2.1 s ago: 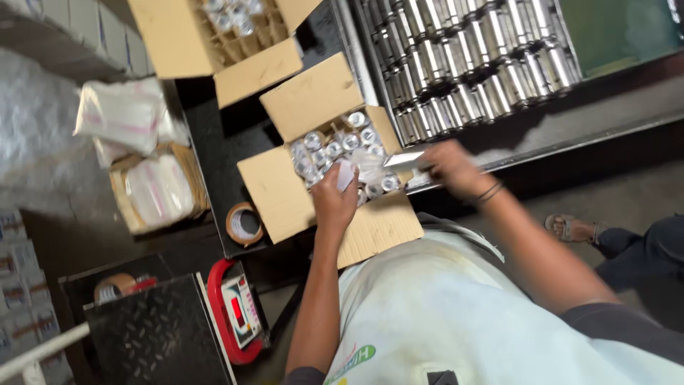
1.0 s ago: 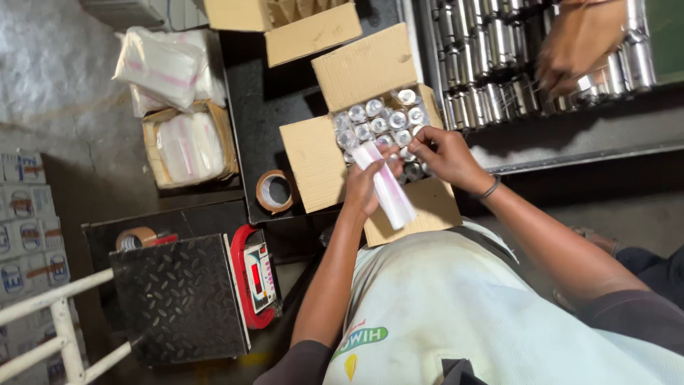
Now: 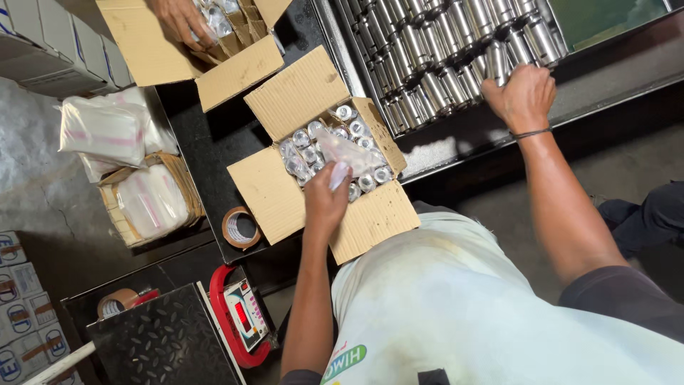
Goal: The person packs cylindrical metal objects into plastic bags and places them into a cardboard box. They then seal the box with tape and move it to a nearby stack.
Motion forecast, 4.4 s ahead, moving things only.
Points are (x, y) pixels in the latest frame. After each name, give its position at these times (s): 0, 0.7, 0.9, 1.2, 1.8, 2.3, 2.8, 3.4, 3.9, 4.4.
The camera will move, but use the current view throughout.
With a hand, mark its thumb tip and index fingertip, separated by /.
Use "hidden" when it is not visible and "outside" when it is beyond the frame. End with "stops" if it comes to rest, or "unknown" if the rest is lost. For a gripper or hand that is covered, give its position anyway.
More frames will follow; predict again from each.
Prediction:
white cardboard box with brown inner flaps: (331, 158) (331, 158) (331, 158) (331, 158) (330, 160) (334, 186) (329, 205) (326, 201) (331, 194) (331, 200)
brown packing tape roll: (242, 228) (242, 228) (242, 228) (242, 228) (242, 228) (242, 228) (242, 228) (242, 228) (252, 228) (323, 206)
small bunch of plastic bags: (339, 175) (348, 203) (333, 226) (292, 178) (325, 219) (276, 287) (295, 217) (297, 233) (319, 242) (314, 243)
shiny metal cylinder: (497, 66) (390, 191) (377, 134) (346, 120) (341, 117) (353, 149) hidden hidden hidden hidden
clear plastic bag: (351, 152) (386, 198) (364, 129) (345, 119) (341, 117) (353, 149) hidden hidden hidden hidden
left hand: (348, 171)/(340, 165) (350, 173)/(356, 177) (321, 188)/(331, 191) (306, 165)/(296, 170) (333, 200)/(319, 189) (323, 226)/(314, 225) (304, 203)/(298, 190) (327, 195)/(321, 187) (357, 201)/(343, 186) (361, 217)/(340, 197)
right hand: (491, 83)/(510, 88) (383, 174)/(374, 168) (363, 149)/(369, 128) (331, 125)/(337, 107) (376, 198)/(369, 164) (395, 207)/(407, 197) (348, 245)/(350, 199) (366, 227)/(338, 173) (280, 231)/(274, 220) (322, 195)/(320, 189)

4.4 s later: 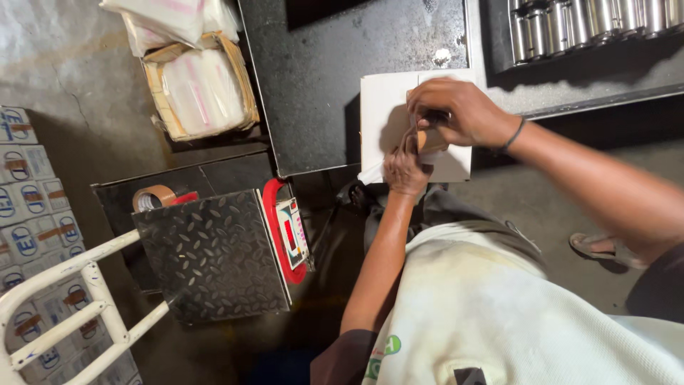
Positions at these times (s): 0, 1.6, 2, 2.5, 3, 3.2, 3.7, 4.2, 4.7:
white cardboard box with brown inner flaps: (417, 126) (425, 131) (268, 223) (231, 228) (293, 233) (432, 301) outside outside outside
brown packing tape roll: (430, 126) (312, 145) stops
small bunch of plastic bags: (374, 173) (398, 212) (359, 251) (320, 291) hidden hidden hidden outside (522, 317)
left hand: (432, 155)/(417, 127) (374, 164)/(371, 165) (316, 263)/(312, 262) (308, 275)/(296, 281) (336, 247)/(326, 238) (454, 298)/(436, 285) (666, 327)/(646, 319) outside (533, 315)/(529, 310)
right hand: (419, 116)/(418, 108) (481, 61)/(454, 63) (207, 152)/(220, 158) (216, 178)/(228, 176) (233, 222)/(234, 210) (361, 298)/(364, 287) outside outside (609, 358)/(603, 352)

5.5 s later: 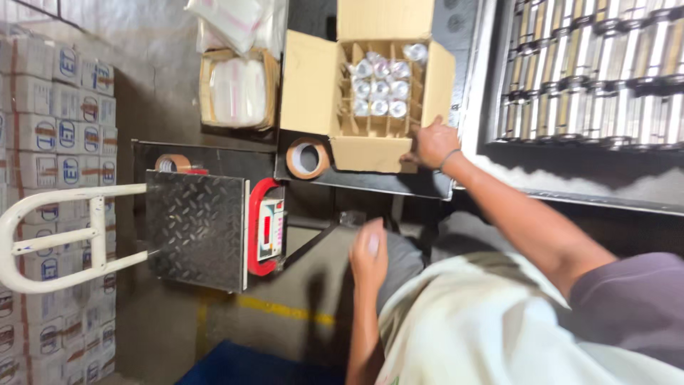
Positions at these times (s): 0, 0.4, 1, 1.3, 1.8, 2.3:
partly filled cardboard box with dividers: (379, 94) (428, 128) (420, 132) stops
small bunch of plastic bags: (373, 245) (348, 182) (354, 163) (354, 163) (360, 163) (364, 160)
left hand: (378, 230)/(376, 222) (378, 184)/(366, 143) (373, 151)/(379, 149) (375, 158)/(374, 153) (374, 163)/(377, 150) (382, 156)/(380, 145)
right hand: (400, 160)/(414, 129) (478, 173)/(483, 171) (476, 92)/(464, 80) (472, 122)/(465, 109) (466, 146)/(466, 143) (437, 89)/(476, 65)

